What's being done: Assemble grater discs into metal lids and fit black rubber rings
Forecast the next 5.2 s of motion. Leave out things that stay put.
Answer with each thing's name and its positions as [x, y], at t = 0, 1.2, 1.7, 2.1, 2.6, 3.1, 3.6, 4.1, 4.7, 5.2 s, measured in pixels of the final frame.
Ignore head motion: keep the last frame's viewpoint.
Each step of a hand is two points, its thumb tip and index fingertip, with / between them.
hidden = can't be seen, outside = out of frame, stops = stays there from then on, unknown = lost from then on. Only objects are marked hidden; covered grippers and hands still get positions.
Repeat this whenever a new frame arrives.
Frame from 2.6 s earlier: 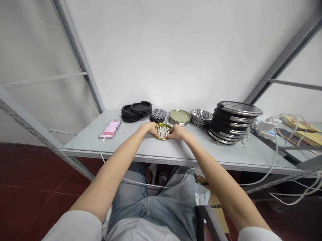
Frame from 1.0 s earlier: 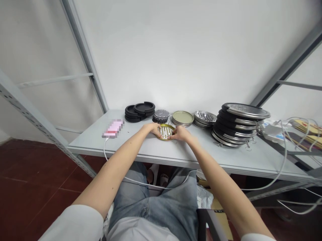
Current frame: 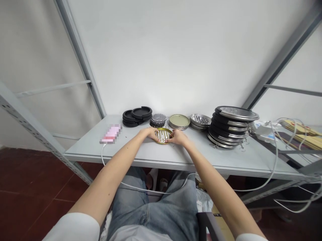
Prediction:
silver perforated metal lid: [201, 119] [201, 119] [201, 119] [201, 119] [201, 119] [201, 119] [200, 119] [200, 119] [199, 116] [174, 112]
right hand: [165, 141]/[171, 139] [165, 142]/[171, 140] [165, 141]/[170, 139] [172, 132]/[173, 131] [174, 133]/[173, 131] [182, 127]/[183, 121] [192, 123]/[191, 122] [194, 120]/[193, 117] [196, 115]/[193, 114] [182, 112]/[177, 114]

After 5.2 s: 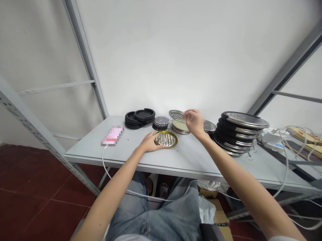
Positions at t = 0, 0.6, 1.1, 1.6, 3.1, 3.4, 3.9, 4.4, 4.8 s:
silver perforated metal lid: [180, 116] [160, 125] [165, 132] [166, 136] [166, 138] stops
left hand: [164, 146]/[160, 133] [161, 139]/[148, 122] [164, 148]/[151, 123] [166, 148]/[159, 133] [164, 149]/[160, 132] [164, 149]/[160, 134] [164, 149]/[160, 134] [163, 145]/[160, 134] [160, 142]/[159, 133]
right hand: [188, 116]/[183, 118] [173, 119]/[171, 117] [168, 136]/[175, 124] [168, 146]/[177, 129] [168, 146]/[172, 133] [168, 146]/[171, 135] [171, 141]/[171, 135] [171, 142]/[171, 136] [177, 137]/[174, 135]

